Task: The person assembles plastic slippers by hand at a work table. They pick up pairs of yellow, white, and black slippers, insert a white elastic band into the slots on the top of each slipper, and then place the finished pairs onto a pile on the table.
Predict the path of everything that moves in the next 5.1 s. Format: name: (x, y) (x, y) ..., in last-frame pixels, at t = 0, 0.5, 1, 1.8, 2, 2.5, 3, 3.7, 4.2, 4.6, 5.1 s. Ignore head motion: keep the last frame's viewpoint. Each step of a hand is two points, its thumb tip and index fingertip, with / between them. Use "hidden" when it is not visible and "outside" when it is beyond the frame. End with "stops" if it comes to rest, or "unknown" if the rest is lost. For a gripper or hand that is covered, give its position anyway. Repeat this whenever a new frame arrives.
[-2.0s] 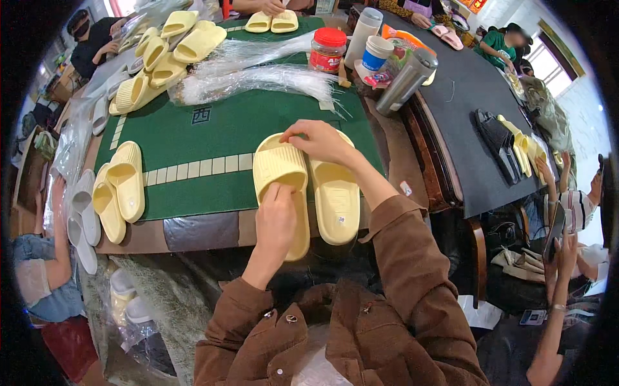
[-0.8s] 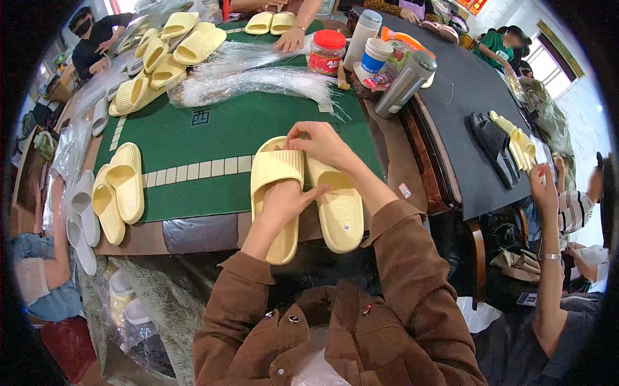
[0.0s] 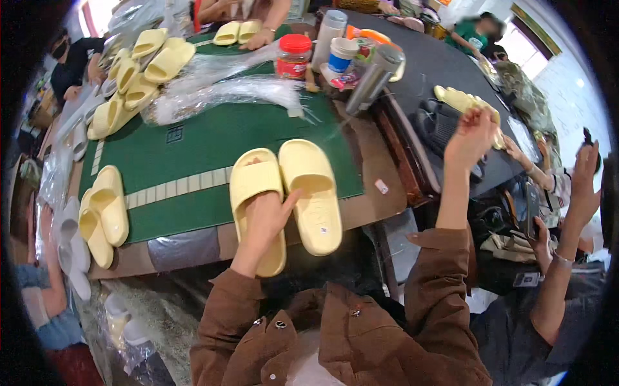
pair of yellow slippers: (285, 203) (281, 201) (248, 206) (136, 209) (132, 205) stops
pair of black slippers: (442, 133) (446, 136) (431, 150) (311, 192) (310, 191) (283, 194) (286, 198) (292, 201) (292, 201) (292, 201) (298, 204)
thin clear plastic strand: hidden hidden hidden (408, 189) (412, 191) hidden hidden (290, 216) (288, 179) (295, 187) (280, 133)
left hand: (298, 192)/(274, 206) (288, 192)/(270, 200) (250, 201)/(233, 202) (133, 200)/(129, 203) (128, 195)/(121, 200) (206, 169)/(199, 154) (269, 167)/(265, 154) (284, 140)/(280, 136) (274, 116)/(276, 118) (278, 129)/(278, 121) (300, 182)/(297, 160)
right hand: (485, 109)/(482, 109) (465, 144)/(472, 134) (439, 145)/(447, 147) (314, 182)/(335, 181) (310, 181)/(329, 183) (298, 196)/(301, 184) (317, 196)/(308, 200) (321, 127)/(312, 128) (293, 123)/(289, 125) (300, 124)/(292, 125) (302, 123)/(293, 124)

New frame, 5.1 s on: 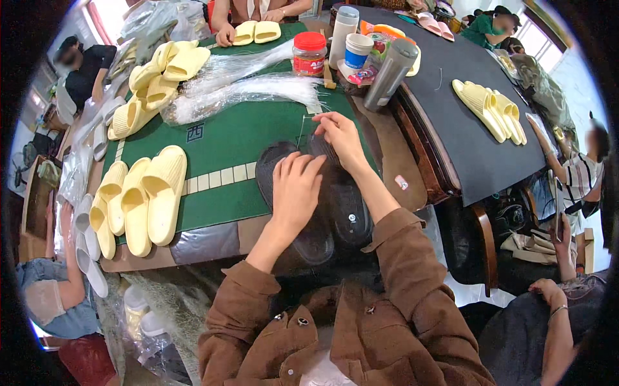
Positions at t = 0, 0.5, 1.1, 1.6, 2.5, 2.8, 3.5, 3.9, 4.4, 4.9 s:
thin clear plastic strand: (302, 130) (309, 165) (320, 187) (319, 188) (320, 185) (323, 187) (321, 188) (315, 184) (322, 199) hidden
left hand: (321, 178)/(318, 157) (303, 126)/(301, 127) (287, 129)/(285, 126) (286, 131)/(284, 125) (286, 130)/(287, 130) (288, 132)/(290, 130) (280, 130)/(283, 131) (296, 133)/(296, 136) (310, 141)/(309, 139) (315, 181)/(318, 153)
right hand: (323, 120)/(314, 121) (317, 124)/(311, 124) (310, 128)/(307, 131) (312, 129)/(310, 132) (312, 131)/(310, 136) (308, 136)/(306, 142) (309, 137)/(307, 143) (314, 126)/(310, 131) (409, 130)/(397, 126) (480, 117)/(474, 112)

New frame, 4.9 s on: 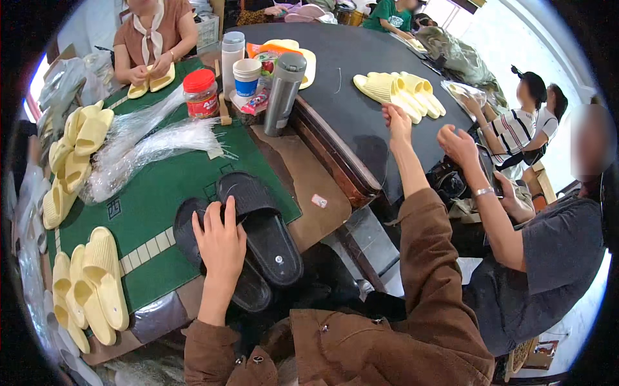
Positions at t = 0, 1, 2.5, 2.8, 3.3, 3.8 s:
pair of black slippers: (240, 239) (241, 235) (190, 253) (162, 251) (143, 262) (75, 292)
pair of yellow slippers: (389, 95) (388, 102) (272, 206) (265, 217) (243, 220) (223, 233)
left hand: (234, 227)/(228, 199) (238, 236)/(231, 204) (206, 246)/(195, 231) (170, 242)/(160, 229) (153, 257)/(145, 238) (72, 293)/(66, 285)
right hand: (391, 106)/(384, 102) (387, 93)/(387, 92) (280, 201)/(279, 197) (268, 209)/(270, 206) (247, 212)/(250, 211) (221, 220)/(219, 218)

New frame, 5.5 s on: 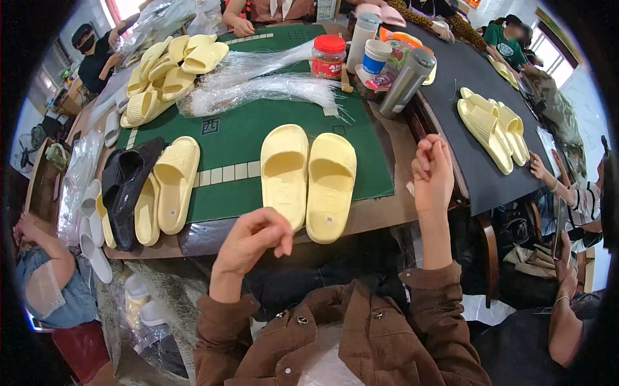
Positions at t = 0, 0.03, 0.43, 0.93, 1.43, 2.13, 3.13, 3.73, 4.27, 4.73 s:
pair of yellow slippers: (309, 181) (309, 181) (309, 181) (308, 182) (307, 182) (314, 196) (316, 198) stops
left hand: (285, 229)/(295, 214) (273, 233)/(284, 221) (258, 187)/(263, 187) (286, 181)/(284, 173) (312, 171)/(295, 155) (323, 187)/(304, 178) (328, 190)/(311, 190) (316, 204)/(305, 193) (313, 133)/(311, 128) (312, 136)/(311, 138)
right hand: (437, 140)/(426, 135) (437, 145)/(427, 140) (380, 180)/(374, 173) (321, 191)/(324, 170) (318, 172)/(317, 168) (336, 209)/(336, 190) (307, 146)/(315, 146) (323, 126)/(324, 128) (321, 126)/(322, 128) (323, 132)/(318, 118)

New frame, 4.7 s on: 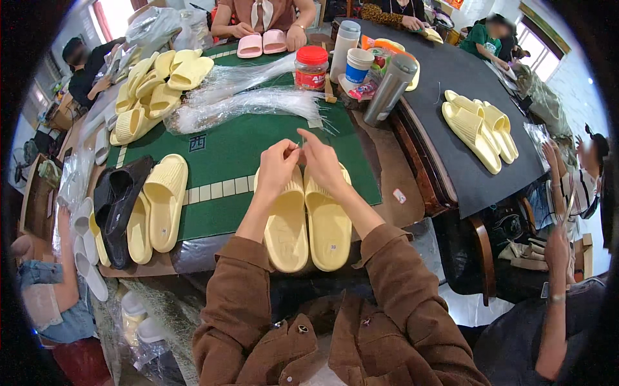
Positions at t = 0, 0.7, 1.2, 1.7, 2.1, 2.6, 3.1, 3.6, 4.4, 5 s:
pair of yellow slippers: (305, 214) (305, 214) (305, 214) (305, 214) (305, 214) (305, 214) (305, 214) (305, 214) (304, 211) (290, 207)
pair of yellow slippers: (472, 133) (472, 133) (472, 133) (472, 133) (472, 133) (472, 133) (472, 133) (472, 133) (467, 131) (396, 191)
left hand: (298, 149)/(296, 151) (293, 147)/(292, 149) (295, 149)/(294, 150) (298, 154)/(298, 154) (297, 154)/(298, 154) (294, 152)/(295, 153) (296, 155)/(297, 154) (291, 153)/(294, 148) (314, 239)/(320, 210) (292, 215)/(291, 196)
right hand: (308, 145)/(303, 131) (309, 138)/(299, 135) (301, 142)/(290, 143) (311, 137)/(304, 131) (311, 137)/(310, 123) (311, 138)/(302, 136) (393, 108)/(386, 108) (525, 147)/(522, 143) (477, 129)/(478, 124) (413, 186)/(409, 172)

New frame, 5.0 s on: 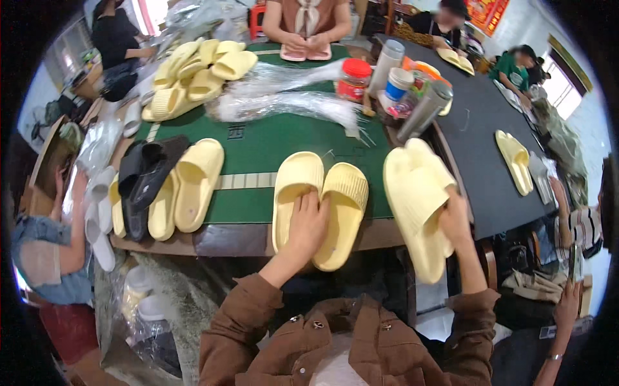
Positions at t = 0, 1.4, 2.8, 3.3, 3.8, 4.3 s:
pair of yellow slippers: (319, 207) (186, 174) stops
pair of yellow slippers: (422, 206) (362, 194) (356, 204) (360, 207) stops
left hand: (322, 214)/(324, 197) (197, 176)/(198, 158) (354, 160)/(348, 153) (349, 148)/(347, 142) (354, 150)/(353, 151) (352, 152)/(351, 154)
right hand: (438, 203)/(436, 190) (365, 183)/(375, 186) (357, 150)/(356, 151) (364, 145)/(362, 146) (372, 141)/(371, 139) (370, 139)/(368, 138)

